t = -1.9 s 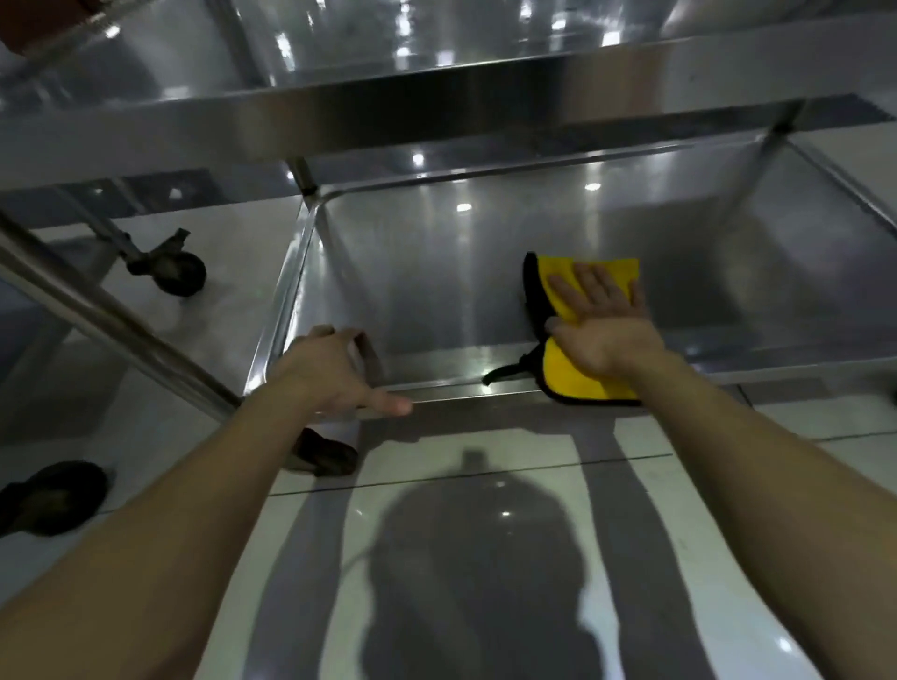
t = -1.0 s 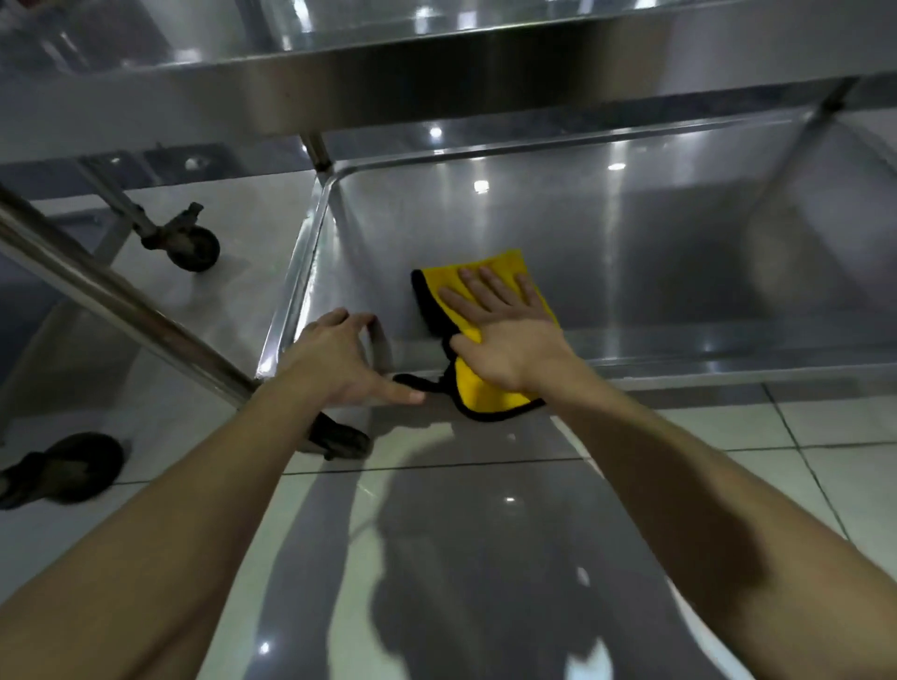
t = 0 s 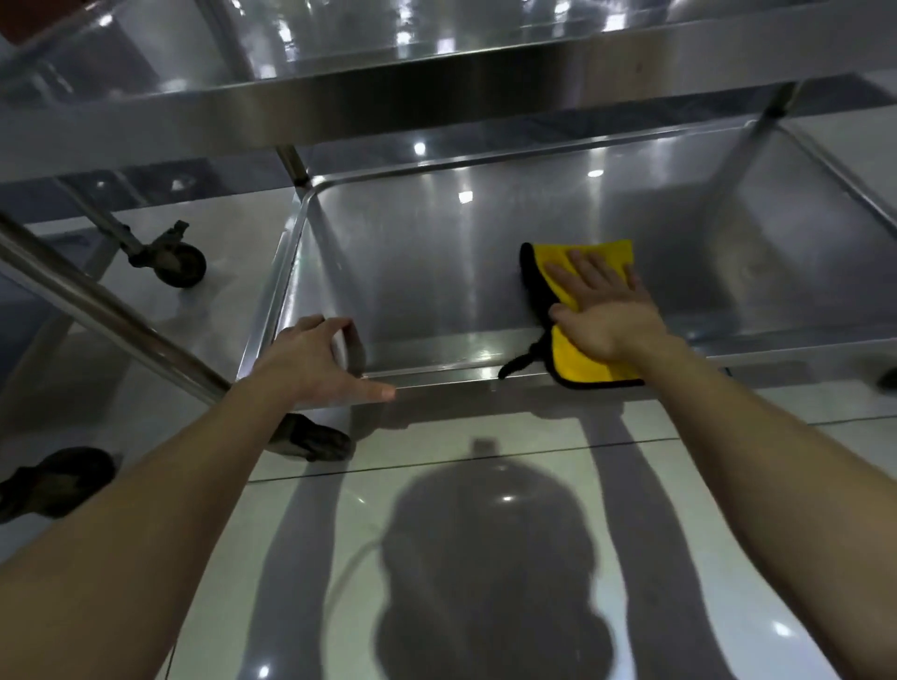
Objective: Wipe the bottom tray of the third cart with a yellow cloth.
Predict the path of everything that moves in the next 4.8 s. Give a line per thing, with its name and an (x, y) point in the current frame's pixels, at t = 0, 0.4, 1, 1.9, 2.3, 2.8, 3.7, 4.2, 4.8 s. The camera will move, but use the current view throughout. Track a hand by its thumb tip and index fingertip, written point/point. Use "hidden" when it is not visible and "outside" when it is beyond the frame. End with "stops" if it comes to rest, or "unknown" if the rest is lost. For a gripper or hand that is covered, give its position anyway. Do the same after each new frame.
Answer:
yellow cloth with black trim: (583, 313) (523, 247) (444, 345) (319, 291) (386, 353) (590, 326) (644, 230) (627, 231) (716, 312)
left hand: (408, 392)/(351, 318) (408, 394)/(353, 310) (349, 377)/(291, 372) (157, 319)/(154, 323) (162, 318)/(159, 324) (517, 408)/(478, 332) (531, 385)/(499, 316) (517, 388)/(488, 314) (487, 396)/(458, 328)
right hand: (555, 305)/(555, 261) (479, 243)/(494, 211) (409, 353)/(393, 307) (272, 294)/(277, 255) (345, 361)/(336, 317) (551, 327)/(546, 275) (615, 221)/(617, 187) (580, 226)/(596, 193) (687, 310)/(673, 261)

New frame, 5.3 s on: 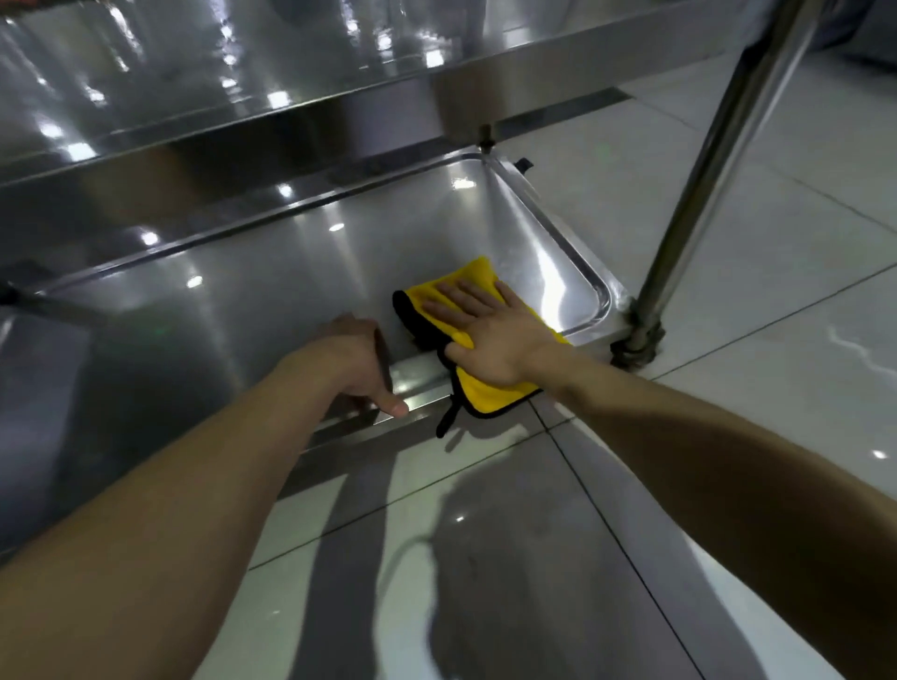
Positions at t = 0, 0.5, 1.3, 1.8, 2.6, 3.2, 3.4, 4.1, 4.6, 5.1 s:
yellow cloth with black trim: (474, 336) (473, 235) (566, 296) (480, 338) (355, 298) (347, 343) (339, 390) (295, 392) (249, 412) (43, 492)
left hand: (416, 420)/(375, 348) (408, 423)/(379, 341) (417, 417)/(380, 344) (290, 481)/(271, 391) (295, 470)/(281, 379) (294, 465)/(267, 393) (291, 470)/(248, 412) outside outside outside
right hand: (449, 342)/(429, 296) (430, 231)/(437, 202) (524, 292)/(526, 252) (442, 348)/(427, 302) (308, 306)/(308, 268) (309, 358)/(291, 317) (286, 414)/(277, 361) (299, 472)/(268, 372) (230, 490)/(209, 394) outside

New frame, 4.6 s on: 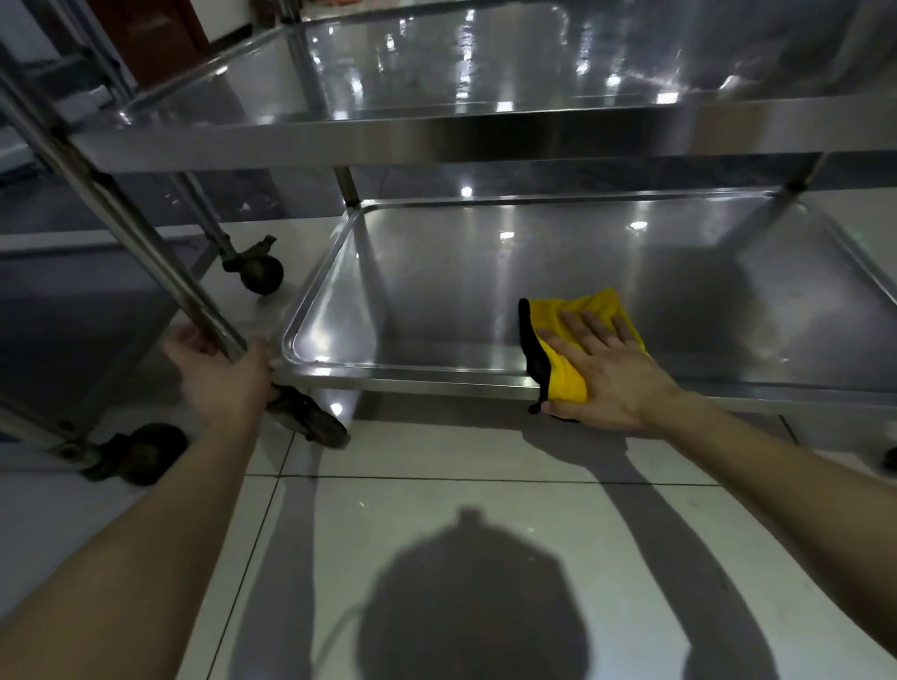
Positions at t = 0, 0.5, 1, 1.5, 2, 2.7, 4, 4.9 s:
yellow cloth with black trim: (579, 349) (404, 350) (400, 298) (415, 377) (469, 397) (471, 392) hidden hidden
left hand: (261, 335)/(200, 326) (233, 326)/(217, 338) (266, 350)/(251, 355) (285, 356)/(261, 363) (390, 343)/(388, 345) (420, 377)/(405, 362) unknown
right hand: (543, 406)/(544, 324) (349, 385)/(370, 319) (341, 315)/(368, 276) (392, 440)/(380, 374) (473, 331)/(477, 306) (511, 351)/(515, 352) unknown

